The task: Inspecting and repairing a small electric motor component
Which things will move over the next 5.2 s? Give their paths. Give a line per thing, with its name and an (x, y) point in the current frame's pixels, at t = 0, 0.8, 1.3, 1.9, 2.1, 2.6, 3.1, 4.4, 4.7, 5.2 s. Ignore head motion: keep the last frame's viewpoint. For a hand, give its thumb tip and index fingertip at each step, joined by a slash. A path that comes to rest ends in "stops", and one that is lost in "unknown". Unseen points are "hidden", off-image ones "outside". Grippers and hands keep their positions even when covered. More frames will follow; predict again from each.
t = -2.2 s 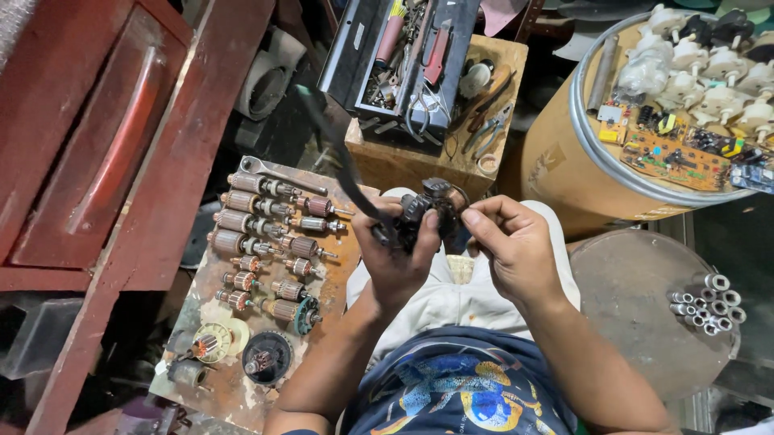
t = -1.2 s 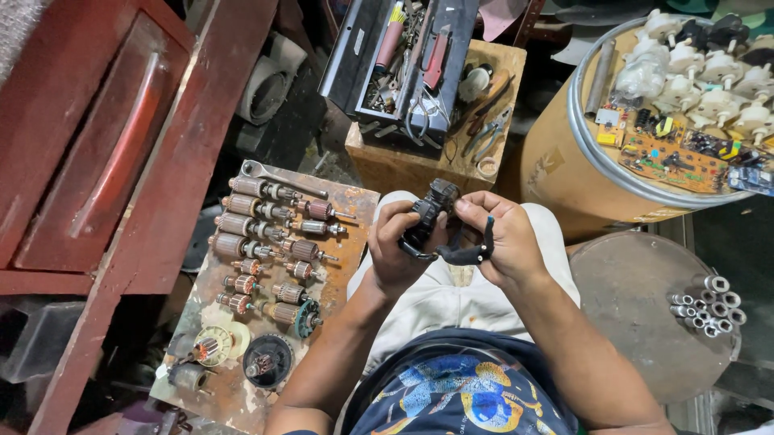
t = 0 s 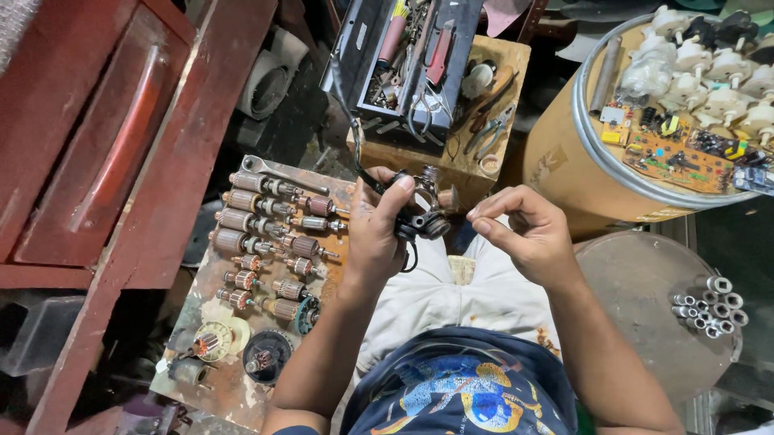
black motor stator with copper windings and cable: (426, 211) (429, 227) (434, 226) (441, 233) (414, 203) (432, 218) (436, 226) (437, 218) (433, 227) (420, 209)
left hand: (406, 178)/(394, 179) (418, 195)/(417, 188) (427, 199)/(415, 189) (439, 212)/(421, 196) (403, 176)/(387, 176) (420, 190)/(406, 183) (426, 202)/(409, 191) (431, 196)/(408, 188) (425, 197)/(410, 189) (403, 181)/(391, 180)
right hand: (479, 229)/(488, 222) (475, 226)/(470, 217) (478, 223)/(473, 220) (525, 183)/(515, 184) (515, 235)/(507, 233) (465, 230)/(458, 194) (494, 210)/(486, 205) (476, 243)/(473, 241) (478, 215)/(470, 209) (472, 253)/(465, 258)

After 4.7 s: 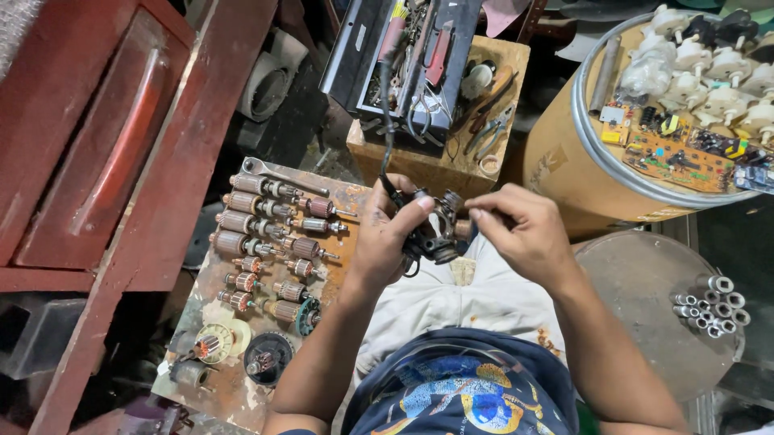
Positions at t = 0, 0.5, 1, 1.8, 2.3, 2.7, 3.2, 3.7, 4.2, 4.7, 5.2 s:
black motor stator with copper windings and cable: (432, 227) (418, 209) (428, 209) (419, 205) (426, 208) (434, 217) (442, 226) (443, 228) (444, 230) (438, 227) (425, 217)
left hand: (423, 197)/(408, 189) (402, 181)/(390, 180) (422, 186)/(401, 181) (404, 179)/(387, 179) (415, 182)/(397, 179) (432, 194)/(411, 186) (433, 201)/(415, 191) (438, 205)/(418, 194) (435, 204)/(418, 191) (433, 200)/(416, 190) (412, 187)/(401, 182)
right hand: (477, 215)/(469, 208) (471, 253)/(464, 258) (492, 258)/(470, 236) (481, 263)/(456, 246) (480, 256)/(457, 241) (494, 230)/(475, 209) (498, 218)/(481, 192) (497, 216)/(480, 186) (498, 218)/(482, 192) (494, 212)/(478, 189) (485, 227)/(465, 209)

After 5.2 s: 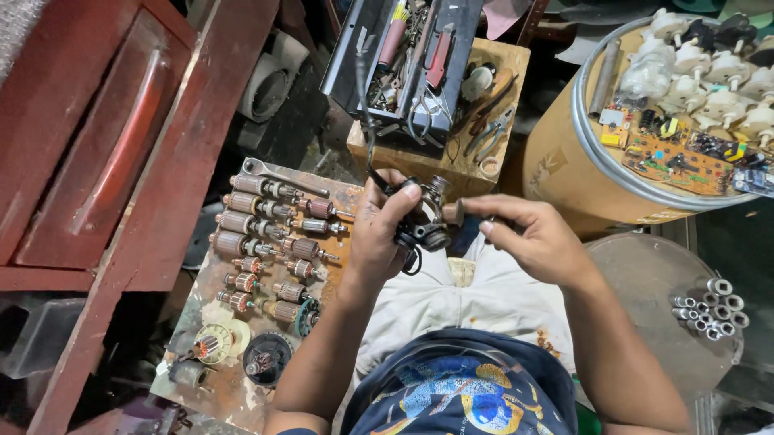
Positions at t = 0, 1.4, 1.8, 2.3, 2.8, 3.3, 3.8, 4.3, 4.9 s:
black motor stator with copper windings and cable: (426, 216) (432, 213) (443, 223) (439, 224) (441, 226) (440, 223) (429, 210) stops
left hand: (413, 187)/(402, 182) (425, 188)/(406, 182) (433, 197)/(416, 189) (432, 199)/(413, 190) (436, 205)/(417, 194) (431, 198)/(413, 188) (418, 190)/(397, 185) (414, 183)/(394, 180) (409, 184)/(395, 181)
right hand: (485, 226)/(466, 209) (495, 242)/(477, 223) (496, 217)/(482, 194) (499, 216)/(480, 203) (499, 211)/(482, 191) (492, 212)/(475, 194) (482, 248)/(483, 244) (483, 221)/(496, 204) (469, 232)/(466, 225)

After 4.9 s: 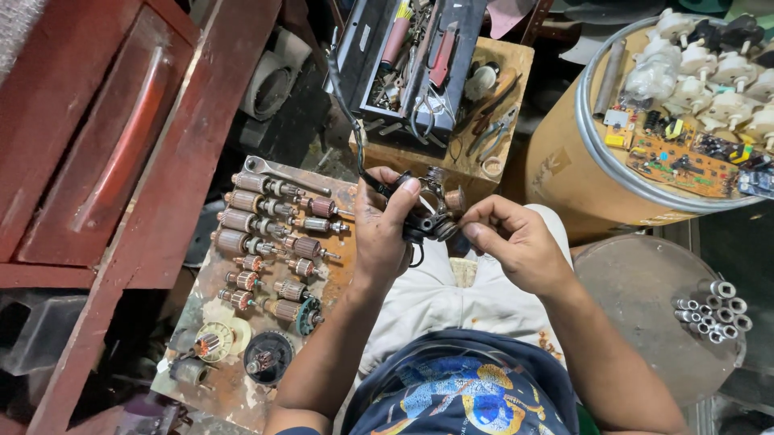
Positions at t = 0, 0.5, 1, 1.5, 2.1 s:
black motor stator with copper windings and cable: (428, 208) (435, 213) (441, 224) (422, 207) (431, 210)
left hand: (412, 183)/(397, 179) (432, 189)/(409, 183) (436, 202)/(416, 190) (403, 182)/(387, 179) (412, 191)/(398, 182)
right hand: (471, 231)/(469, 224) (492, 215)/(475, 218) (492, 192)/(478, 183) (473, 232)/(467, 232) (515, 202)/(517, 178)

